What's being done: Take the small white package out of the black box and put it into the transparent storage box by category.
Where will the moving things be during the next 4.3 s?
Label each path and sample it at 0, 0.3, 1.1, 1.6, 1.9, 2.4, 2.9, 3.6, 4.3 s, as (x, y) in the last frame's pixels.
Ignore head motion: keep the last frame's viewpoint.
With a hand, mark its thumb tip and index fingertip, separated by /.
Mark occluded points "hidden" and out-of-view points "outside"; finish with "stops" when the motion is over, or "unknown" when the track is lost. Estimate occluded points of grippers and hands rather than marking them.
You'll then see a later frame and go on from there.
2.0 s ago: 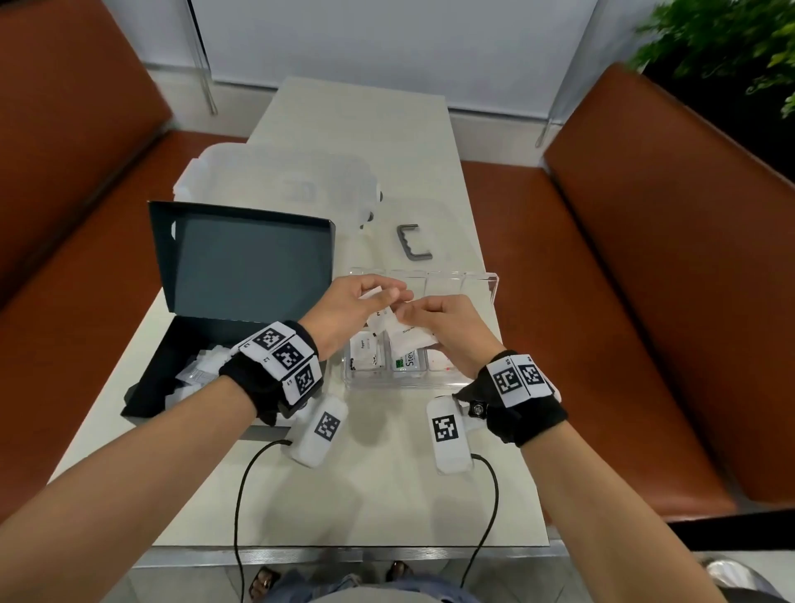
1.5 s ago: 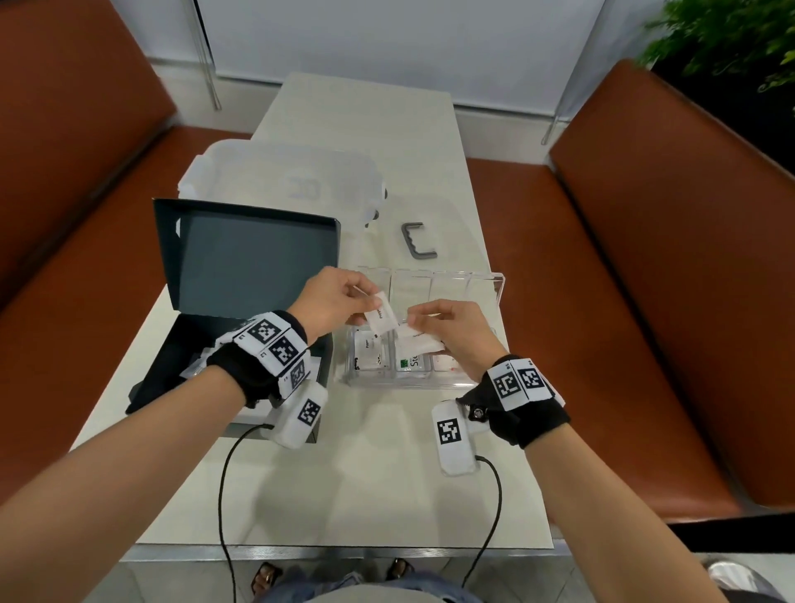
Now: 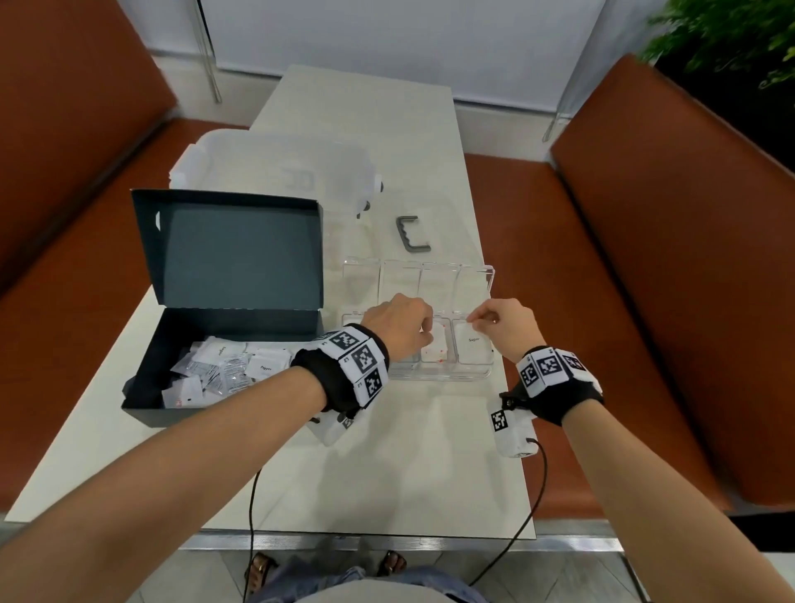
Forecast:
left hand: (430, 333)/(426, 328) (395, 321)/(399, 317) (341, 336)/(344, 317) (348, 334)/(348, 317) (330, 310)/(329, 303) (201, 369)/(209, 355) (205, 372)/(224, 338) (210, 376)/(221, 357) (221, 339)/(221, 339)
right hand: (477, 321)/(469, 323) (472, 343)/(467, 333) (353, 349)/(357, 334) (359, 341)/(347, 327) (344, 286)/(332, 289) (264, 370)/(251, 352) (271, 378)/(266, 350) (270, 394)/(279, 376) (268, 364)/(261, 354)

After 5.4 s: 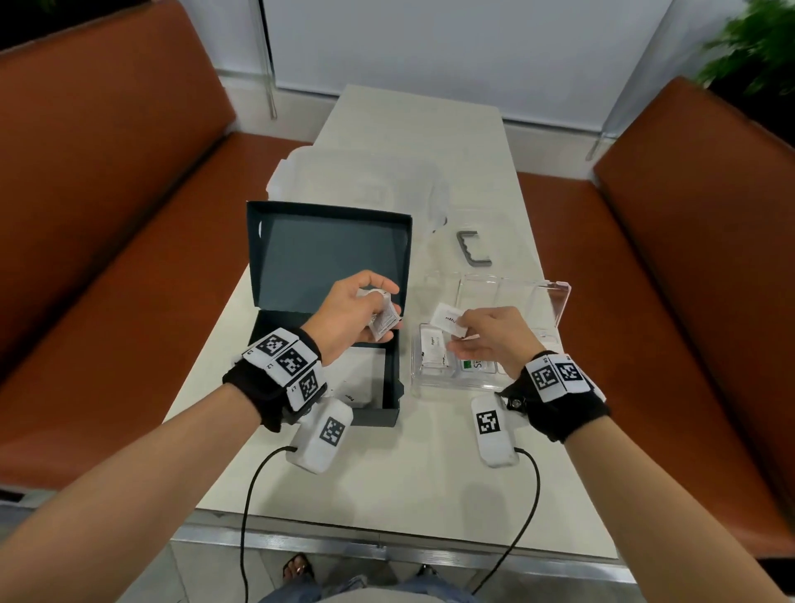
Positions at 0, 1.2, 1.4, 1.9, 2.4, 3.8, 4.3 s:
bunch of small white packets: (383, 316) (388, 322) (404, 308) (428, 319) (435, 302) (500, 304) hidden
small white packet: (448, 320) (434, 341) (436, 349) (436, 349) (436, 349) hidden hidden
white Stevia packet with green logo: hidden hidden hidden (457, 297) (467, 308) (479, 357) hidden
left hand: (380, 303)/(396, 295) (383, 311)/(398, 297) (401, 299)/(403, 279) (445, 277)/(449, 296) (468, 308)/(463, 300) (492, 312)/(487, 300) (544, 347)/(542, 341)
right hand: (459, 324)/(456, 329) (441, 329)/(454, 333) (423, 295)/(431, 305) (475, 305)/(469, 296) (473, 305)/(467, 292) (531, 309)/(520, 310) (571, 342)/(568, 342)

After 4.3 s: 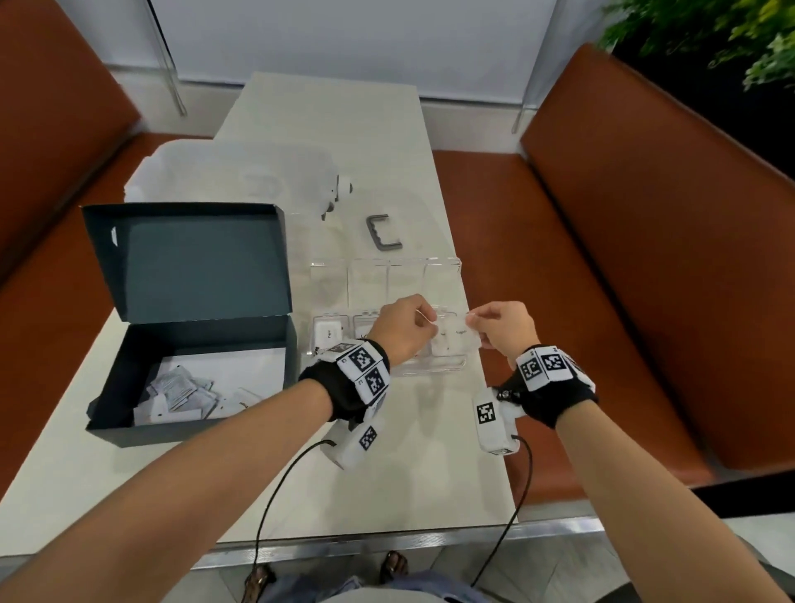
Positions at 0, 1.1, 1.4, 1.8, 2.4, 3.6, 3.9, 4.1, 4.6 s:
bunch of white Stevia packets: hidden hidden hidden hidden (170, 399) (148, 302) (215, 290) (265, 313) (340, 325)
left hand: (434, 325)/(433, 319) (411, 314)/(407, 304) (177, 305)/(175, 299) (127, 381)/(123, 371) (126, 385)/(124, 371) (99, 252)/(154, 274) (159, 240)/(250, 283) (250, 264)/(305, 295) (338, 298)/(359, 291)
right hand: (468, 316)/(467, 317) (426, 296)/(419, 295) (236, 339)/(231, 334) (209, 411)/(163, 375) (170, 419)/(169, 403) (145, 306)/(157, 284) (217, 296)/(226, 276) (265, 316)/(271, 295) (379, 310)/(382, 299)

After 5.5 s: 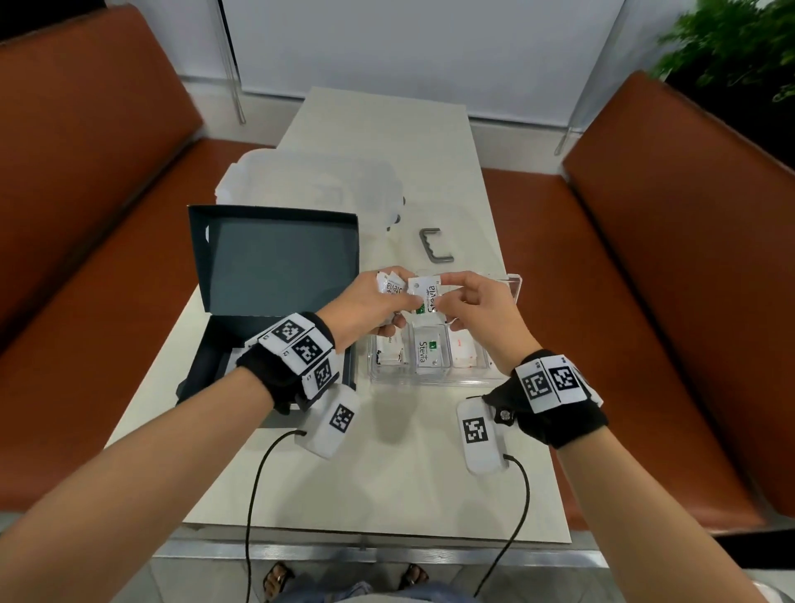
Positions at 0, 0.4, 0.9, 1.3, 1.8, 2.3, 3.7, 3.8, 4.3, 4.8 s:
bunch of white Stevia packets: (391, 285) (403, 310) (383, 297) (375, 292) (377, 292) (393, 315) (382, 295) (380, 295) (377, 306) (412, 303)
white Stevia packet with green logo: (425, 295) (432, 320) (429, 341) (427, 346) (425, 349) (427, 350) hidden hidden hidden hidden
white Stevia packet with green logo: hidden hidden hidden hidden hidden (408, 305) (429, 342) (428, 344) stops
left hand: (423, 301)/(421, 290) (429, 326)/(430, 322) (404, 310)/(413, 306) (400, 301)/(408, 300) (411, 285)/(414, 300) (405, 306)/(422, 297) (403, 304)/(405, 307) (401, 304)/(404, 306) (380, 257)/(404, 294) (414, 277)/(430, 292)
right hand: (438, 299)/(435, 281) (435, 296)/(430, 275) (448, 345)/(446, 338) (443, 358)/(447, 344) (438, 341)/(440, 329) (438, 286)/(434, 284) (445, 348)/(442, 346) (445, 352)/(443, 347) (429, 344)/(426, 325) (410, 306)/(410, 298)

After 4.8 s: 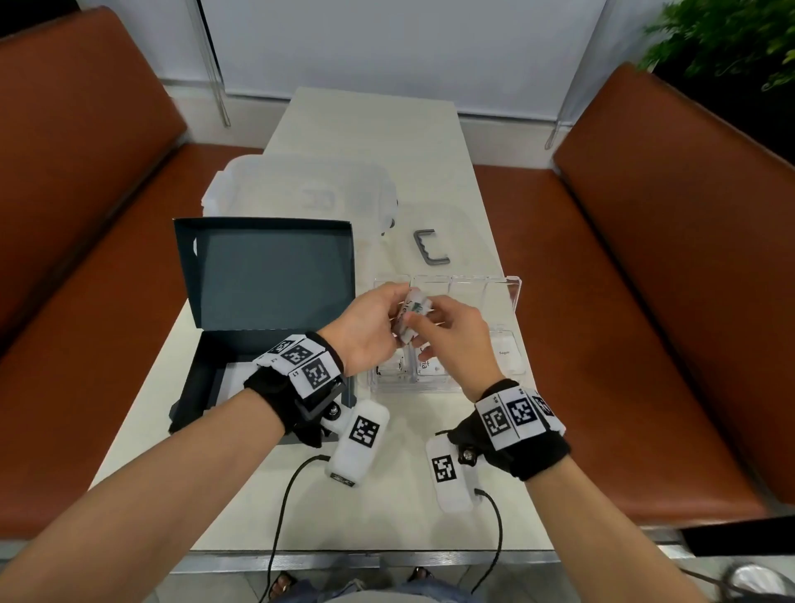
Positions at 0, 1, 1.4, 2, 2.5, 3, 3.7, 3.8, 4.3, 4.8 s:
bunch of white Stevia packets: (411, 313) (433, 318) (434, 349) (426, 355) stops
handful of plain white packets: hidden hidden hidden hidden hidden hidden (247, 416) (242, 414) (232, 405) (239, 377)
left hand: (413, 286)/(430, 300) (429, 318)/(426, 310) (407, 317)/(414, 319) (391, 317)/(399, 317) (368, 308)/(377, 306) (207, 393)/(193, 369) (204, 398)/(202, 386) (204, 399)/(202, 386) (205, 401)/(200, 390) (203, 377)/(193, 372)
right hand: (409, 315)/(409, 307) (445, 308)/(440, 307) (442, 341)/(441, 331) (438, 347)/(433, 338) (437, 332)/(430, 325) (288, 421)/(266, 395) (258, 424)/(249, 411) (250, 425)/(244, 408) (221, 425)/(229, 412) (231, 389)/(241, 381)

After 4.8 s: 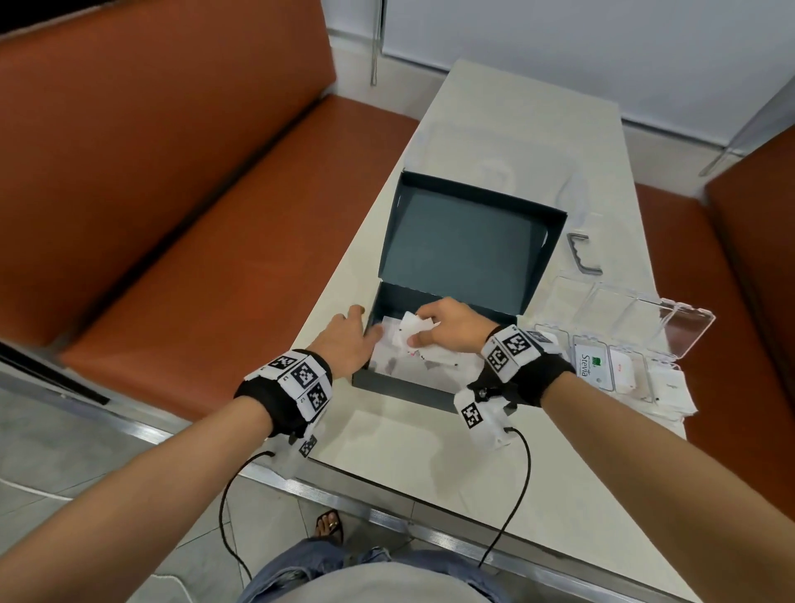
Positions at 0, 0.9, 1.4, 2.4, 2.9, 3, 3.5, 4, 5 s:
handful of plain white packets: (416, 332) (384, 314) (372, 317) (453, 292) (541, 313) (551, 315) (536, 322) (520, 312) (568, 315)
small white packet: hidden hidden hidden hidden hidden hidden (582, 330) (550, 346) (572, 366)
left hand: (379, 323)/(362, 314) (393, 311)/(399, 289) (380, 314)/(386, 290) (470, 280)/(450, 249) (553, 305)/(549, 299) (569, 308)/(558, 302) (554, 311)/(553, 306) (538, 300)/(533, 294) (566, 315)/(569, 300)
right hand: (405, 341)/(419, 337) (409, 293)/(411, 317) (395, 405)/(415, 402) (468, 283)/(472, 277) (578, 289)/(577, 289) (580, 302)/(582, 294) (599, 335)/(594, 330) (571, 328)/(562, 327) (580, 317)/(594, 320)

